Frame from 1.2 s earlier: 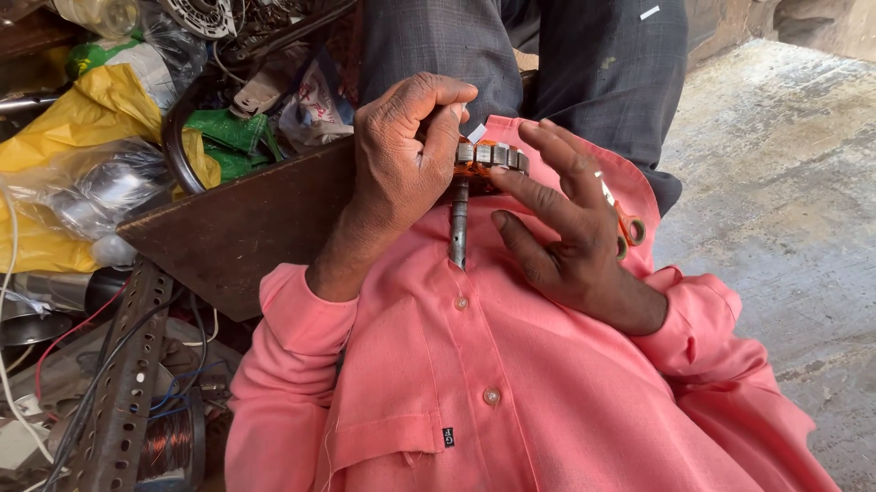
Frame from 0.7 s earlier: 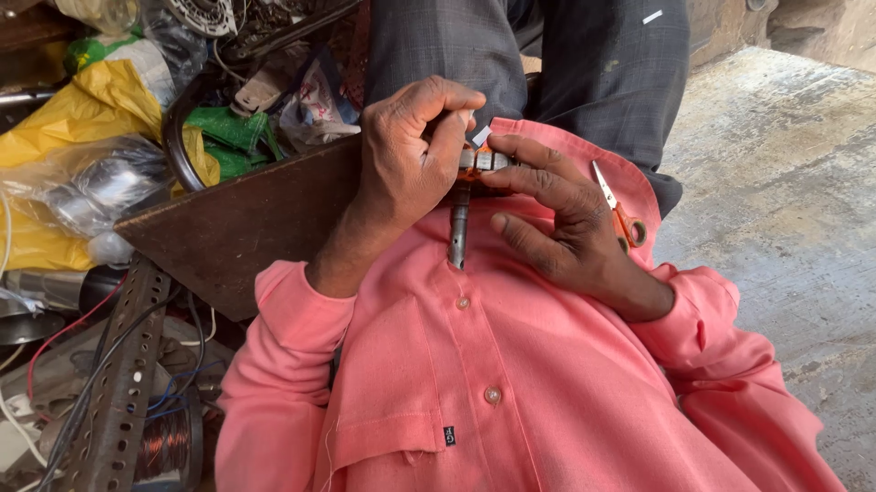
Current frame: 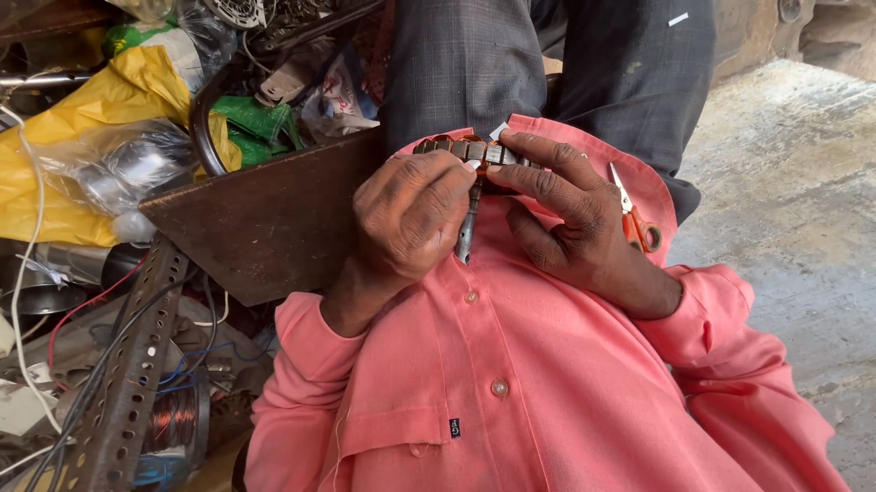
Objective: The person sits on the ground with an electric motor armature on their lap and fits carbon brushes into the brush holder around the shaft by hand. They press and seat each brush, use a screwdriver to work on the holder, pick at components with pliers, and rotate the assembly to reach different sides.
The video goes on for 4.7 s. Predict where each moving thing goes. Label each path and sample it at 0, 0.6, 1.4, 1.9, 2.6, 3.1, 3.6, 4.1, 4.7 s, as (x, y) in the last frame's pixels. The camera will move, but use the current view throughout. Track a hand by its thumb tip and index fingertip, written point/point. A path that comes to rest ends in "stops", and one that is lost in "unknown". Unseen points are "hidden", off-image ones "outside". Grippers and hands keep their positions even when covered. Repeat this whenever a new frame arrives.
copper-wound motor armature with shaft: (471, 157) (474, 163) (476, 162) (479, 158) (480, 145) (484, 144) (486, 163) (466, 164) (464, 160)
small white insulation strip: (472, 164) (488, 172) (498, 175) (489, 162) (490, 136) hidden hidden hidden hidden
left hand: (464, 178)/(467, 167) (466, 187)/(482, 177) (490, 191)/(485, 175) (479, 169)/(475, 118) (479, 139)/(472, 128) (475, 157)/(493, 141) (475, 182)/(493, 157) (436, 170)/(457, 166) (473, 187)/(483, 160)
right hand: (520, 206)/(493, 170) (549, 223)/(505, 178) (546, 225)/(512, 177) (496, 177)/(501, 135) (499, 137)/(493, 122) (504, 163)/(497, 113) (505, 187)/(504, 130) (490, 185)/(478, 145) (480, 192)/(467, 141)

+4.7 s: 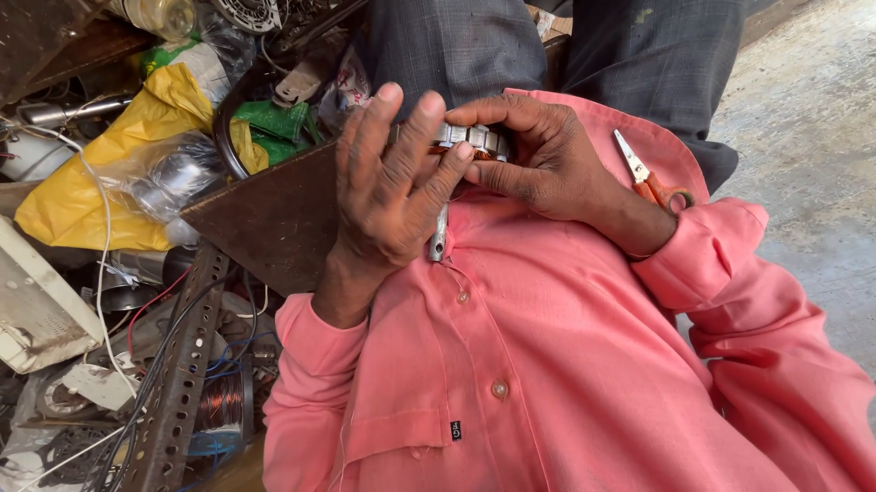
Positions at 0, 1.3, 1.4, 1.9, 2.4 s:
copper-wound motor armature with shaft: (446, 142) (449, 142) (449, 143) (459, 153) (506, 243)
left hand: (458, 169)/(462, 140) (448, 151)/(458, 144) (454, 149)/(461, 144) (455, 183)/(464, 151) (462, 266)/(488, 231)
right hand: (470, 174)/(450, 120) (470, 174)/(452, 121) (469, 172)/(450, 120) (488, 185)/(474, 133) (570, 252)/(543, 216)

